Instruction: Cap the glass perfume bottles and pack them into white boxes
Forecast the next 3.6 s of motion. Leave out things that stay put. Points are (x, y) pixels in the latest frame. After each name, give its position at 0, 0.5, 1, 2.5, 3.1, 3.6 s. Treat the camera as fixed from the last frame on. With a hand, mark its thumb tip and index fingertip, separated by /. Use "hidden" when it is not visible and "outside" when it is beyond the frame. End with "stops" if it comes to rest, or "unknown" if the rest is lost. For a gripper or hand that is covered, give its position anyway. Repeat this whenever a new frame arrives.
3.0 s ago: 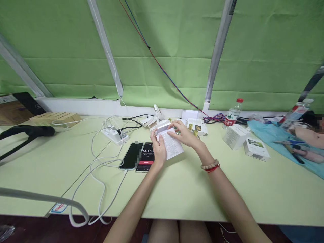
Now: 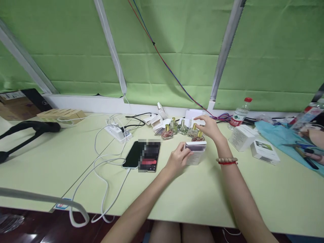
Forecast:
white perfume box: (195, 153) (203, 162) (201, 160) (181, 143) stops
greenish glass perfume bottle with gold cap: (192, 131) (193, 131) (196, 131) (202, 132) (181, 133) hidden
left hand: (190, 153)/(190, 156) (198, 163)/(194, 165) (197, 160)/(194, 162) (178, 142)/(178, 138) (179, 144)/(176, 140) (179, 143)/(175, 135)
right hand: (196, 125)/(194, 121) (196, 129)/(195, 125) (195, 125)/(195, 127) (202, 134)/(200, 127) (184, 136)/(180, 127) (185, 140)/(185, 140)

